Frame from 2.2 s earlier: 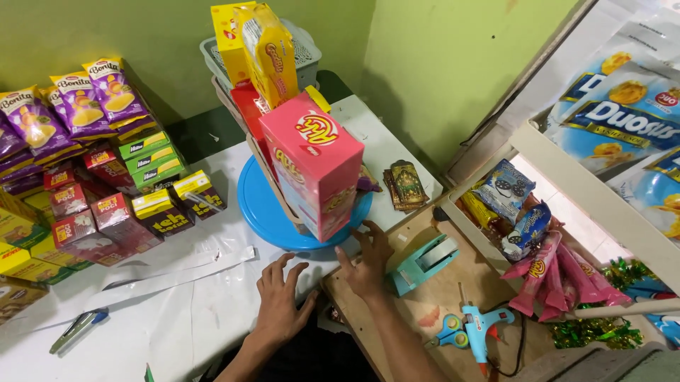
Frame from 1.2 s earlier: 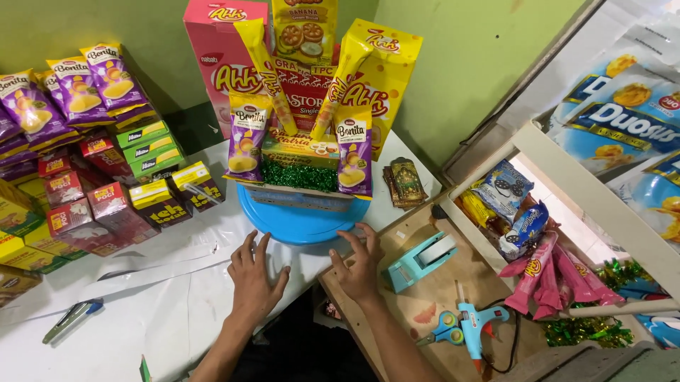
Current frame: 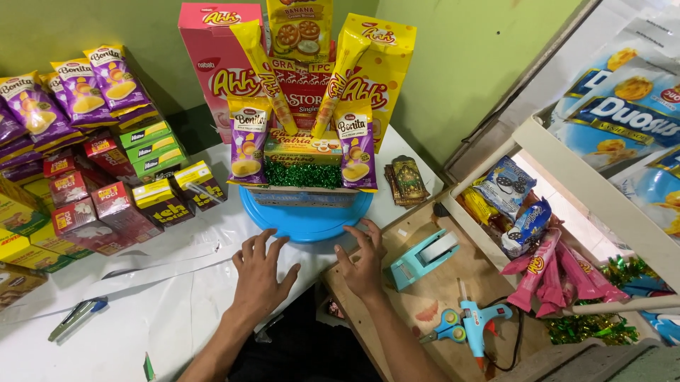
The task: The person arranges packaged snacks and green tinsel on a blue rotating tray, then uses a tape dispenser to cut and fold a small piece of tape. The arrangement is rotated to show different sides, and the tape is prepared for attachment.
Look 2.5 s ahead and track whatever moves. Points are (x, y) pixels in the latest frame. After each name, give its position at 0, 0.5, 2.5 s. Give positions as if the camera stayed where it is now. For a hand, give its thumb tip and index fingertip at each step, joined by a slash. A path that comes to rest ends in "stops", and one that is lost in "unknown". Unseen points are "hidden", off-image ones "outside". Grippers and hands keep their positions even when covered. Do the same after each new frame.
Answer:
left hand: (298, 265)/(288, 239) (279, 47)/outside (323, 118)/(304, 57)

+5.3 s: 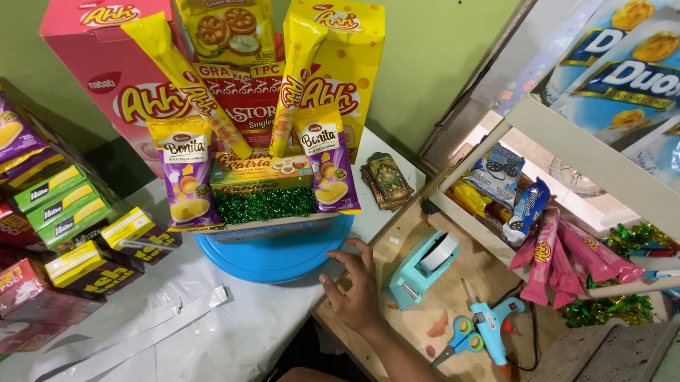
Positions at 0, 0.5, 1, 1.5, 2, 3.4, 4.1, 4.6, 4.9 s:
right hand: (323, 277)/(328, 255) (325, 276)/(331, 255) (325, 284)/(332, 262) (331, 281)/(334, 262) (394, 352)/(388, 344) (405, 332)/(420, 298) stops

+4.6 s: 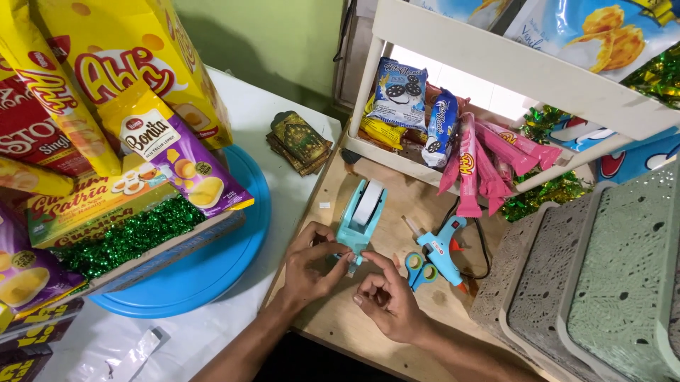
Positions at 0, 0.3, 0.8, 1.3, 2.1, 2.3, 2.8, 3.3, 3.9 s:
left hand: (351, 253)/(350, 247) (351, 254)/(350, 247) (350, 253)/(349, 248) (350, 252)/(347, 240) (337, 243)/(330, 227) (353, 246)/(350, 231) (349, 245)/(346, 240) (351, 250)/(349, 252) (358, 257)/(357, 250)
right hand: (355, 296)/(362, 253) (355, 296)/(362, 253) (355, 298)/(362, 253) (366, 297)/(370, 268) (194, 116)/(206, 105) (171, 109)/(181, 98) (202, 104)/(208, 93) (204, 105)/(208, 96) (207, 110)/(203, 96)

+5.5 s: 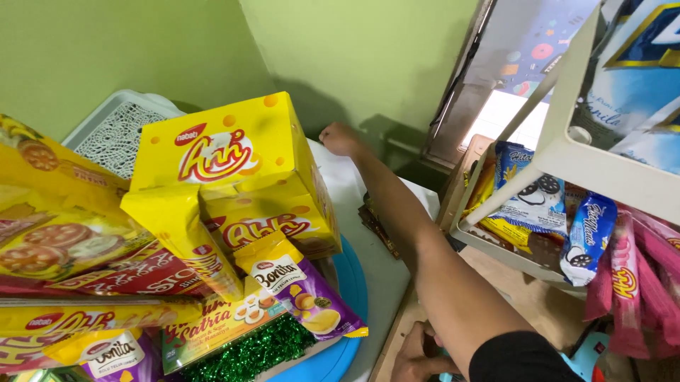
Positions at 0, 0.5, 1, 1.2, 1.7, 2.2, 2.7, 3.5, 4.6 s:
right hand: (330, 141)/(333, 138) (324, 137)/(322, 142) (307, 125)/(311, 134) (312, 119)/(317, 129) (356, 131)/(362, 160) (439, 296)/(433, 284) outside outside outside/(478, 373)

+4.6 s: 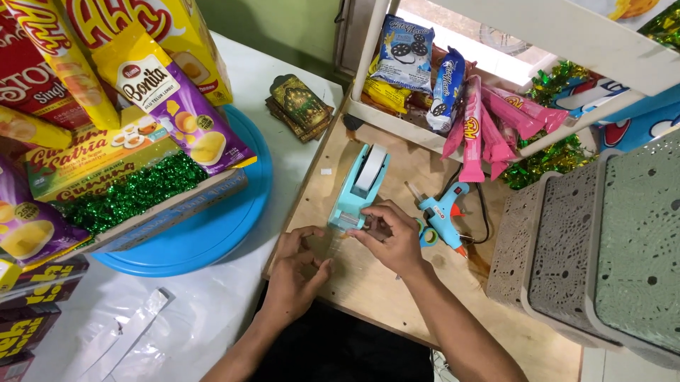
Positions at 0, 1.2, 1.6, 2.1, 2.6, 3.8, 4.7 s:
small piece of clear tape: (334, 244) (301, 262) (286, 261) (307, 261) (311, 261) (317, 264) (312, 261)
left hand: (332, 262)/(327, 277) (305, 281)/(299, 291) (287, 279)/(286, 295) (306, 275)/(309, 275) (312, 271)/(312, 264) (314, 272)/(314, 262) (304, 273)/(308, 268)
right hand: (348, 232)/(361, 213) (380, 223)/(375, 219) (321, 263)/(313, 253) (322, 268)/(319, 253) (324, 267)/(322, 261) (324, 270)/(348, 261) (320, 275)/(322, 257)

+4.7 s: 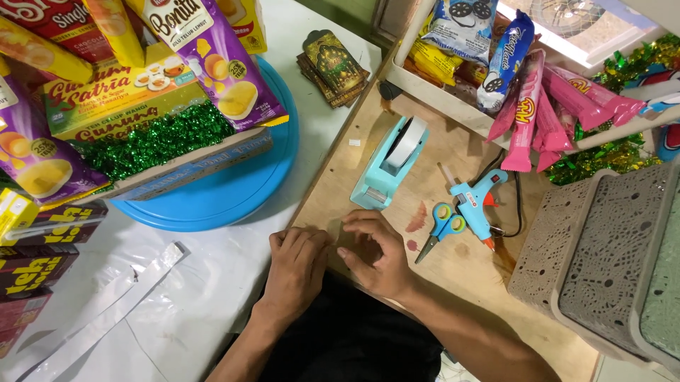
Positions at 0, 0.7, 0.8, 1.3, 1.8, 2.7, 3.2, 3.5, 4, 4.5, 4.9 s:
left hand: (324, 245)/(328, 241) (336, 246)/(335, 233) (335, 244)/(335, 237) (340, 249)/(345, 242) (339, 242)/(340, 233) (340, 237)/(340, 225) (346, 235)/(345, 232) (343, 237)/(344, 235) (340, 236)/(343, 236) (344, 246)/(343, 241) (340, 242)/(343, 237)
right hand: (341, 250)/(345, 231) (345, 241)/(344, 236) (343, 241)/(344, 236) (343, 249)/(345, 241) (346, 246)/(346, 237) (349, 235)/(350, 228) (349, 235)/(349, 232) (350, 239)/(349, 234) (347, 239)/(347, 235) stops

